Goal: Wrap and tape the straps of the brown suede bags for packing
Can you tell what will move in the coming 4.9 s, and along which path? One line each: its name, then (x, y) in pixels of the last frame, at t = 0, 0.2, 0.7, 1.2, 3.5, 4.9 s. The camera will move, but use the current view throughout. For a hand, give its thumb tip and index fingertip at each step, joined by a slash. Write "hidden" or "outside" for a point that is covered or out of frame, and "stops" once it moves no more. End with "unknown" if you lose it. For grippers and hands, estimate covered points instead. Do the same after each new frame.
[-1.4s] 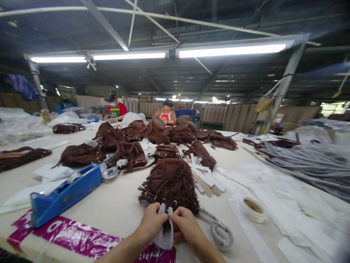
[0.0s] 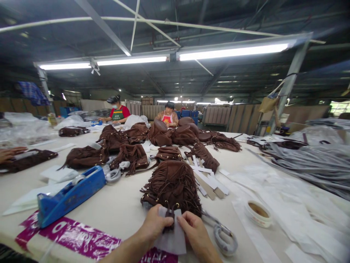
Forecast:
right hand: (177, 215)/(181, 225) (179, 212)/(177, 222) (171, 218)/(178, 220) (172, 221)/(177, 223) unknown

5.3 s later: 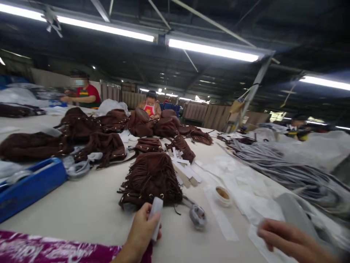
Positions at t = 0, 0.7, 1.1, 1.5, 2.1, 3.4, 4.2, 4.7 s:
brown fringed suede bag: (151, 180) (151, 180) (151, 180) (151, 180) (151, 180) (151, 180) (156, 185) (157, 182)
white tissue wrapper: (156, 217) (149, 226) (152, 237) (150, 236) (149, 234) (146, 253) (163, 203) (171, 181)
left hand: (162, 208)/(155, 215) (158, 206)/(155, 215) (160, 207)/(157, 215) (160, 207)/(157, 215) (158, 204)/(156, 214) (161, 223)/(158, 207) (130, 208)/(138, 189) (130, 206)/(141, 199)
right hand: (229, 221)/(237, 232) (160, 213)/(166, 221) (164, 211)/(165, 215) (159, 214)/(159, 214) (157, 214)/(160, 217) (157, 217)/(164, 218) unknown

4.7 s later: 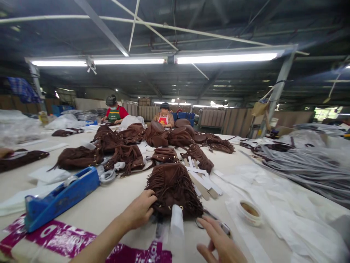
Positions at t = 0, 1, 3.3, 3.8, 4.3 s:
long strap in gray sleeve: (161, 234) (188, 229) (168, 236) (194, 257) outside
left hand: (150, 211)/(159, 205) (165, 193)/(168, 200) (146, 201)/(150, 199) (176, 236)/(185, 237) (168, 238)/(186, 231)
right hand: (204, 244)/(198, 221) (174, 213)/(172, 205) unknown

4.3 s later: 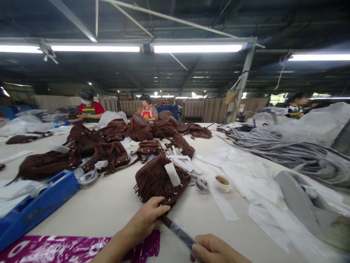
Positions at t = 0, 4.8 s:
brown fringed suede bag: (162, 180) (153, 169)
long strap in gray sleeve: (182, 235) (115, 198)
left hand: (155, 220)/(171, 211) (181, 237)/(187, 244)
right hand: (190, 247)/(197, 262) (194, 226)/(194, 234)

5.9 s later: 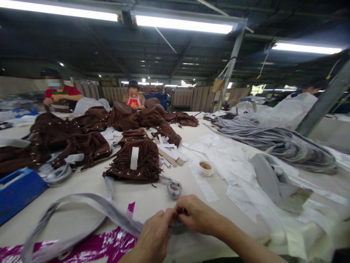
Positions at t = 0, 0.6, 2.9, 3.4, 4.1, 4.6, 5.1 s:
long strap in gray sleeve: (87, 200) (90, 199) hidden hidden (109, 185) (101, 189) (103, 195)
left hand: (164, 232)/(177, 219) (167, 230)/(173, 234) unknown
right hand: (182, 215)/(177, 219) (187, 219)/(179, 229) unknown

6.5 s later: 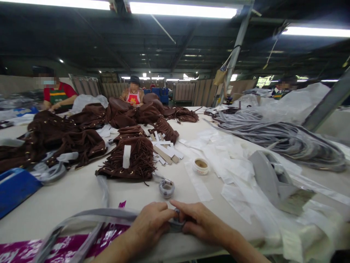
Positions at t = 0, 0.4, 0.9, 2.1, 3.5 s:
long strap in gray sleeve: (101, 216) (99, 231) (100, 236) (108, 227) (115, 209)
left hand: (166, 224)/(177, 221) (176, 227)/(182, 223) (177, 229)/(184, 223) (182, 228)/(188, 223) (179, 225)/(182, 221)
right hand: (185, 228)/(169, 203) (190, 226)/(176, 194) (191, 226)/(175, 196) (193, 225)/(178, 202) (195, 221)/(193, 226)

